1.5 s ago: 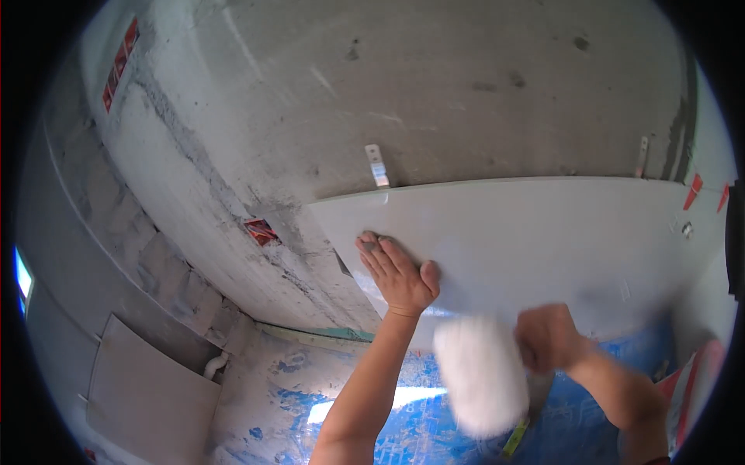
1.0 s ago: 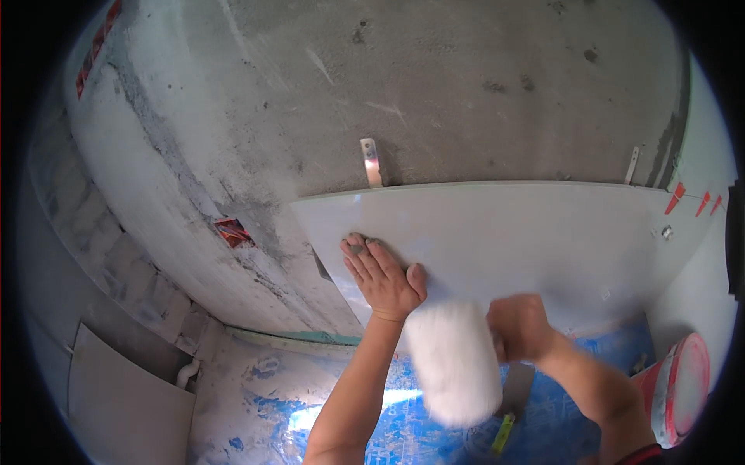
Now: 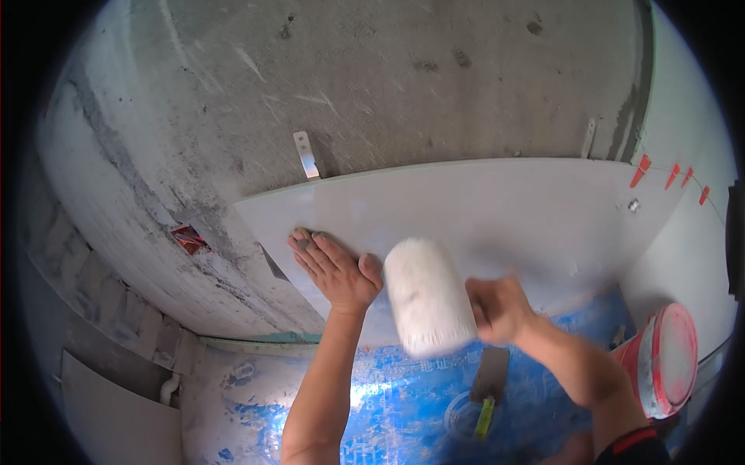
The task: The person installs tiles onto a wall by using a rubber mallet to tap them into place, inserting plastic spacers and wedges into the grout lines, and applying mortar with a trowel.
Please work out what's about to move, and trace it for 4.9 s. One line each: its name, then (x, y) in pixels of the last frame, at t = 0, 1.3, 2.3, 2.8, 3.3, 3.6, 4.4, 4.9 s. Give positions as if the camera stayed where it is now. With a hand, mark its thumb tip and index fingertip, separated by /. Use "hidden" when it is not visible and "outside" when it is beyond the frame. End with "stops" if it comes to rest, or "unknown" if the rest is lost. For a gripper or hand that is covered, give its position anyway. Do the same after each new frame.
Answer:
white rubber mallet: (430, 299) (461, 285) (539, 418) stops
trowel with green handle: (490, 386) (490, 386) (490, 386) (490, 386) (490, 386) (490, 386) (495, 376) (501, 364)
left hand: (366, 252)/(317, 231) (372, 243)/(325, 223) (515, 306)/(540, 293) (487, 354)/(503, 337) (334, 385)/(335, 369) (311, 402)/(315, 390) (487, 418)/(483, 427) (496, 402)/(495, 413)
right hand: (463, 301)/(478, 297) (484, 305)/(498, 309) (546, 441)/(546, 446) (547, 351)/(553, 348) (526, 316)/(528, 320) (573, 276)/(574, 287) (519, 329)/(523, 327) (520, 326)/(522, 326)

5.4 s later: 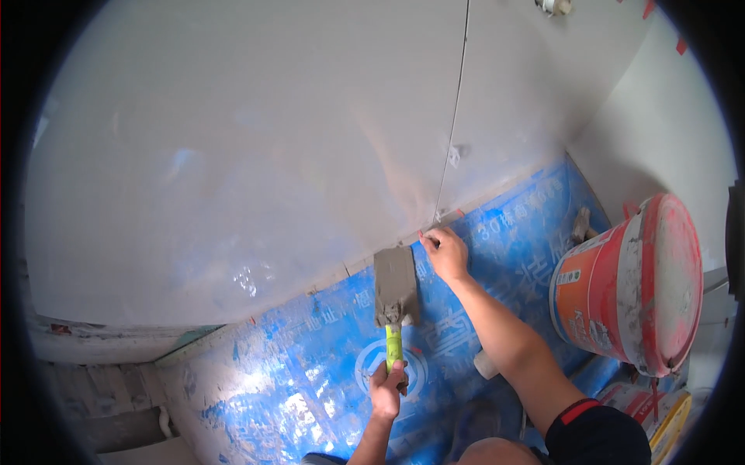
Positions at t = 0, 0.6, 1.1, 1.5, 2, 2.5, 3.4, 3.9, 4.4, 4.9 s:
trowel with green handle: (395, 305) (394, 304) (394, 303) (396, 303) (396, 303) (395, 302) (395, 316) (402, 344) stops
left hand: (398, 360)/(407, 366) (400, 349)/(403, 363) (398, 348)/(402, 360) (398, 347)/(403, 361) (399, 345)/(403, 360) (402, 348)/(404, 361) (404, 368)/(402, 377) (275, 359)/(275, 356) (202, 354)/(206, 352) (208, 359)/(208, 353)
right hand: (423, 241)/(428, 240) (420, 239)/(424, 239) (421, 240)/(424, 240) (421, 240)/(425, 239) (421, 240)/(424, 239) (419, 239)/(424, 238) (425, 240)/(426, 239) (443, 167)/(455, 165) (444, 217)/(452, 214) (433, 227)/(439, 230)

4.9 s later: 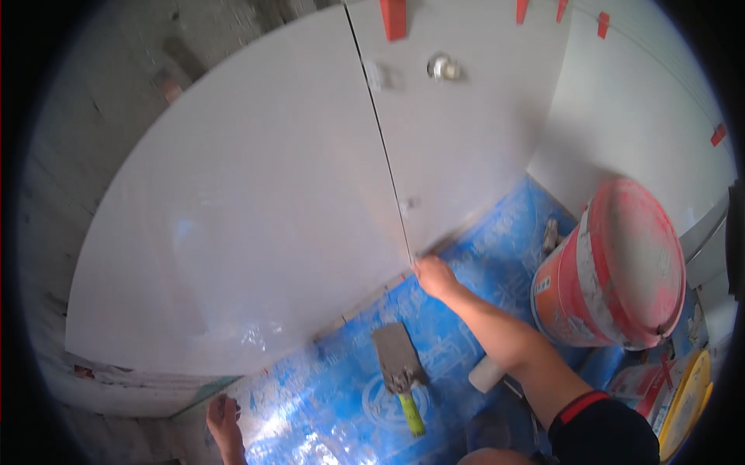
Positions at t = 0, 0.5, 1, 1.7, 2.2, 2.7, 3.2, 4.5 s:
white rubber mallet: (488, 373) (488, 373) (488, 373) (362, 376) (346, 437) (362, 443) (368, 464) (365, 463)
trowel with green handle: (400, 372) (400, 372) (400, 372) (400, 372) (394, 363) (348, 383) (237, 426) (196, 416)
left hand: (227, 402)/(226, 398) (222, 383)/(217, 379) (199, 420)/(185, 411) (175, 369)/(126, 373) (190, 398)/(165, 400) (356, 452)/(344, 440) (350, 460)/(345, 451) (347, 459)/(344, 450)
right hand: (412, 268)/(418, 270) (365, 95)/(387, 98) (534, 343)/(542, 342) (374, 411)/(386, 403) (379, 409)/(393, 404) (362, 418)/(362, 423) (231, 436)/(236, 442) (184, 430)/(188, 432)

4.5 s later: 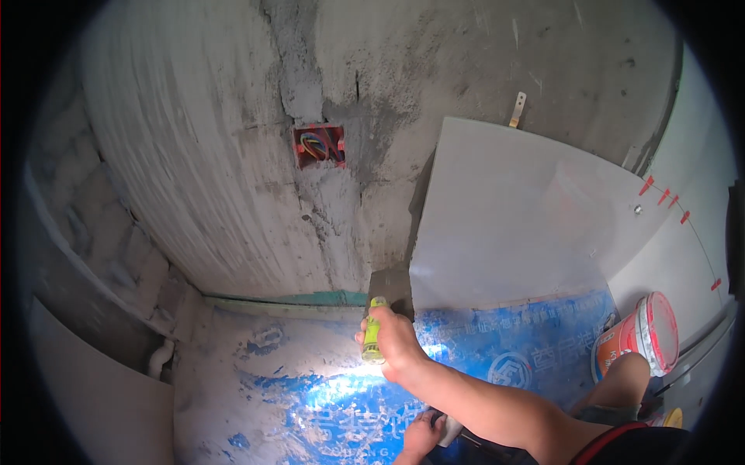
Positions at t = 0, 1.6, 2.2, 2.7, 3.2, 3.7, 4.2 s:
trowel with green handle: (387, 305) (431, 239) (396, 240) (401, 217) (390, 256) (385, 318) (405, 362)
left hand: (445, 418)/(435, 413) (442, 416)/(436, 408) (437, 418)/(431, 409) (435, 421)/(427, 417) (431, 423)/(424, 420) (418, 430)/(411, 426) (449, 420)/(450, 414)
right hand: (371, 309)/(366, 314) (368, 266)/(349, 288) (376, 385)/(382, 357) (370, 301)/(374, 302) (370, 317)/(371, 319) (381, 355)/(380, 358) (448, 398)/(450, 393)

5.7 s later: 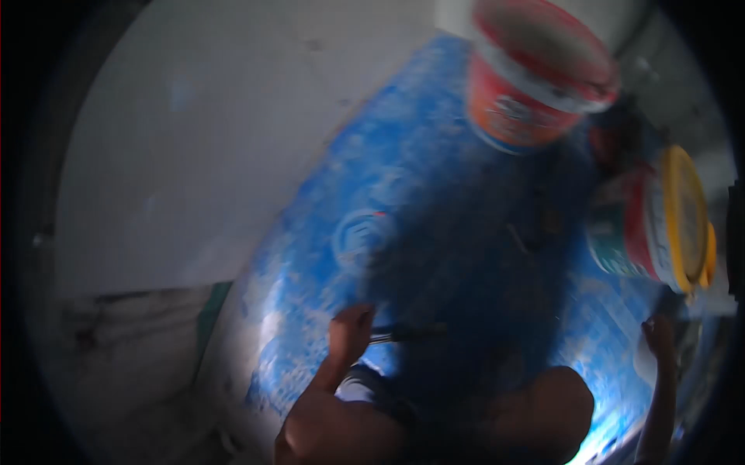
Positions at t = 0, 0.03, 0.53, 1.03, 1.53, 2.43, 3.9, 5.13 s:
white rubber mallet: (378, 334) (370, 336) (363, 347) (315, 345) (215, 329) (200, 315) (402, 307) hidden
left hand: (361, 312)/(361, 309) (359, 314)/(358, 310) (169, 328)/(138, 336) (166, 300)/(132, 335) (172, 284)/(133, 329) unknown
right hand: (642, 324)/(646, 319) (624, 319)/(628, 312) (398, 351)/(400, 335) (335, 358)/(358, 361) (236, 349)/(255, 349) (216, 339)/(232, 345) (578, 338)/(585, 330) (688, 247)/(691, 246)

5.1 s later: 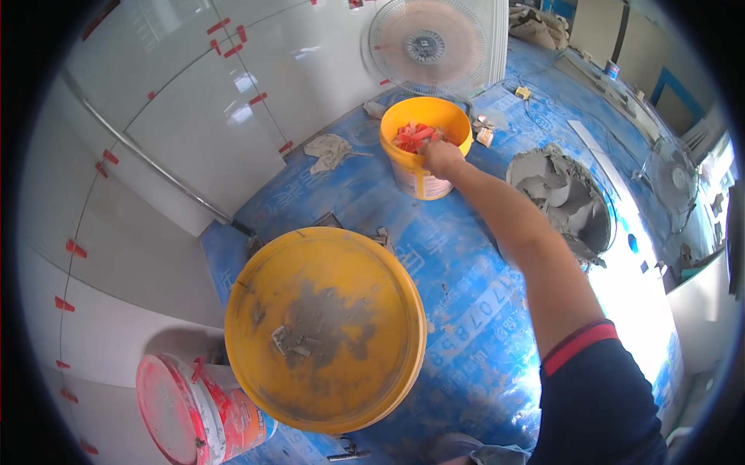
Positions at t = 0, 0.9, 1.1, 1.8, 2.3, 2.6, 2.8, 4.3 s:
small yellow bucket of wedges: (426, 146) (439, 228) (439, 228) (439, 228) (439, 228) (439, 228) (439, 228) hidden
handful of red wedges: hidden hidden hidden (407, 242) (417, 220) (429, 150) (385, 201) outside
right hand: (428, 165)/(427, 155) (419, 240)/(417, 220) (422, 235)/(418, 220) (420, 252)/(402, 244) (427, 234)/(423, 228) (439, 176)/(430, 170) (399, 198)/(385, 183) outside

